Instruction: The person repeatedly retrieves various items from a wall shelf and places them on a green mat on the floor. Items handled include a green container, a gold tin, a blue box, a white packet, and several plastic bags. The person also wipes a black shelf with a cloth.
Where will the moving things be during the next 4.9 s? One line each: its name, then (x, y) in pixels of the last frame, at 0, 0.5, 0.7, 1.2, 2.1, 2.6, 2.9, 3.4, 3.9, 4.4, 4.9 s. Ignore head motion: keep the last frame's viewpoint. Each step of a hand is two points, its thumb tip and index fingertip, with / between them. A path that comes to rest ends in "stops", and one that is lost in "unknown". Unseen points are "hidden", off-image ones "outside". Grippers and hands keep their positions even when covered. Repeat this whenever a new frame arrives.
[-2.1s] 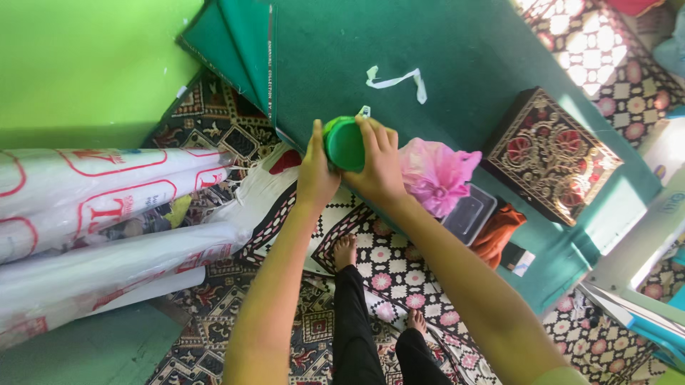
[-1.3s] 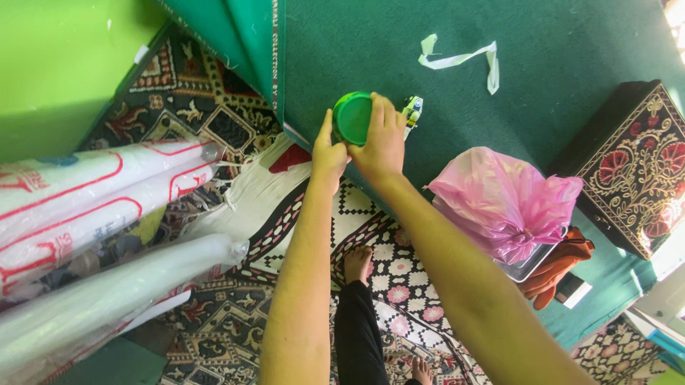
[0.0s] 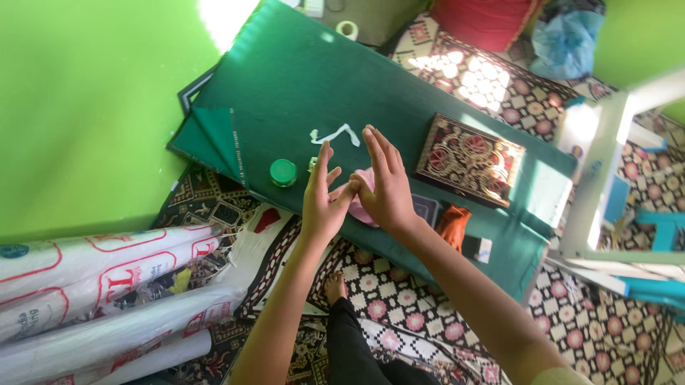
left hand: (358, 184)/(325, 142) (508, 249)/(515, 178) (592, 310)/(620, 238) outside outside outside outside outside outside outside outside
right hand: (359, 176)/(367, 130) (521, 237)/(596, 204) (600, 298)/outside outside outside unknown

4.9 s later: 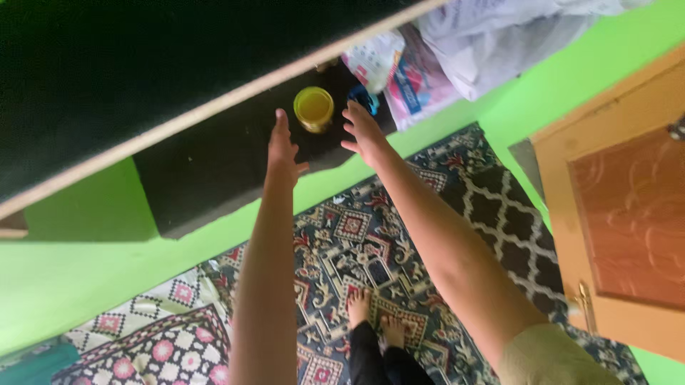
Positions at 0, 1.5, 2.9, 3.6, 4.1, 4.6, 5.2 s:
gold-lidded jar: (314, 108) (345, 176) outside hidden hidden hidden hidden
left hand: (279, 109)/(281, 121) (326, 182)/(323, 161) outside unknown
right hand: (351, 106)/(350, 103) (363, 170)/(350, 163) unknown

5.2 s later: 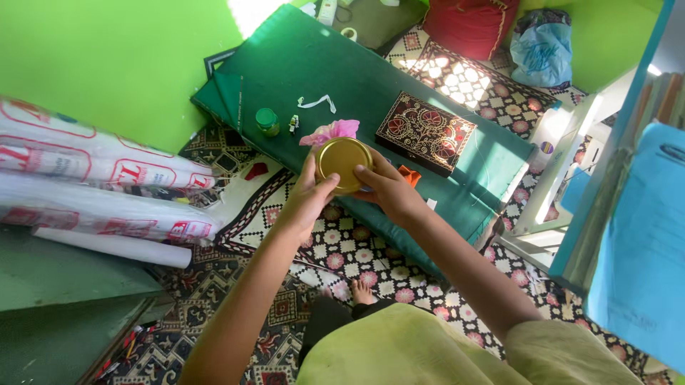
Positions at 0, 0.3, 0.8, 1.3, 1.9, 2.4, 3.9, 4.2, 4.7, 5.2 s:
gold-lidded jar: (344, 165) (331, 133) (333, 122) (329, 108) (328, 113) (336, 100) (336, 100) (336, 100) hidden hidden
left hand: (335, 175)/(320, 146) (326, 143)/(327, 135) (329, 133)/(319, 127) (332, 120)/(314, 116) (328, 130)/(315, 123) (331, 117)/(317, 107) (572, 198)/(602, 134) (621, 309)/outside outside outside
right hand: (359, 165)/(354, 145) (341, 136)/(343, 120) (340, 127)/(343, 114) (334, 118)/(341, 109) (332, 122)/(337, 107) (334, 111)/(341, 95) (584, 200)/(681, 200) (635, 321)/outside outside outside

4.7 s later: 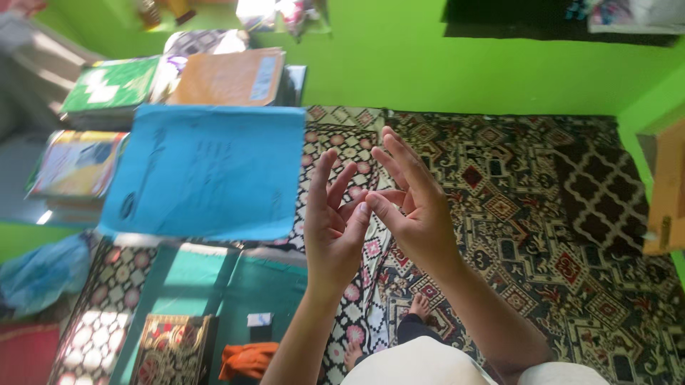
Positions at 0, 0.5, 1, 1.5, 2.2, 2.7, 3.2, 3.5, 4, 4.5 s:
blue toy car: (578, 11) (578, 11) (578, 11) (578, 11) (578, 11) (578, 11) (578, 11) (579, 20) outside outside
left hand: (364, 206)/(328, 156) (536, 124)/(516, 69) (598, 75)/(589, 28) (629, 8)/outside outside (578, 20)/(557, 27) (552, 27)/(539, 47) (549, 33)/(545, 51) (578, 18)/(575, 28) outside
right hand: (370, 198)/(390, 135) (547, 114)/(590, 61) (629, 69)/(669, 35) (683, 15)/outside outside (610, 20)/(624, 16) (577, 32)/(568, 44) (583, 33)/(570, 44) (600, 13)/(596, 18) outside

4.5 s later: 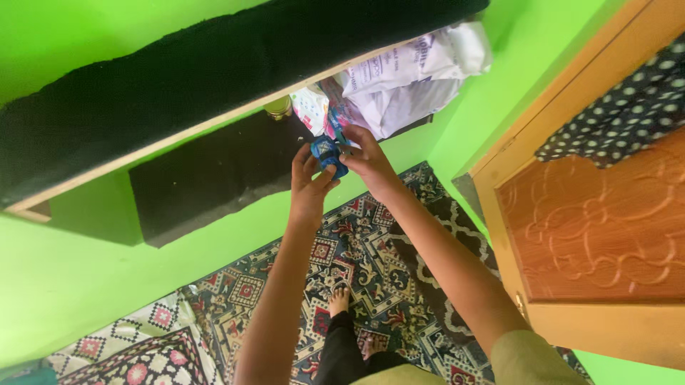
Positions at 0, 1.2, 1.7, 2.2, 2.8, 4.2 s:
blue toy car: (330, 155) (154, 373) outside hidden hidden hidden
left hand: (331, 170)/(309, 148) (136, 340)/(155, 296) outside outside unknown
right hand: (342, 157)/(345, 127) (178, 276)/(176, 253) outside outside unknown

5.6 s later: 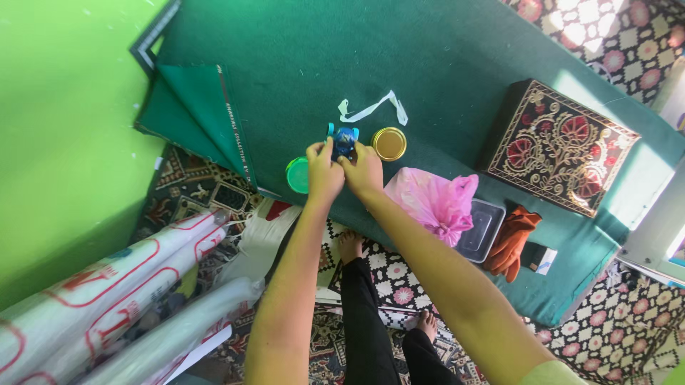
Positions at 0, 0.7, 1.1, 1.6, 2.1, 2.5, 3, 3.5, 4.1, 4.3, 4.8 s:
blue toy car: (344, 142) (339, 108) (328, 109) stops
white fabric strip: (374, 108) (374, 108) (377, 109) (372, 100) (338, 58) (294, 85) (269, 205) (269, 205) (269, 205) (269, 205) hidden
left hand: (335, 159)/(330, 135) (334, 138)/(335, 119) (357, 134)/(364, 118) (360, 131)/(358, 120) (340, 88)/(341, 70) (305, 116)/(299, 93) (284, 116)/(277, 93) (340, 174)/(322, 141) outside outside outside
right hand: (339, 159)/(350, 152) (346, 145)/(346, 127) (383, 120)/(383, 103) (398, 118)/(390, 102) (344, 84)/(348, 57) (312, 101)/(318, 72) (314, 110)/(321, 80) (351, 166)/(362, 121) outside outside outside

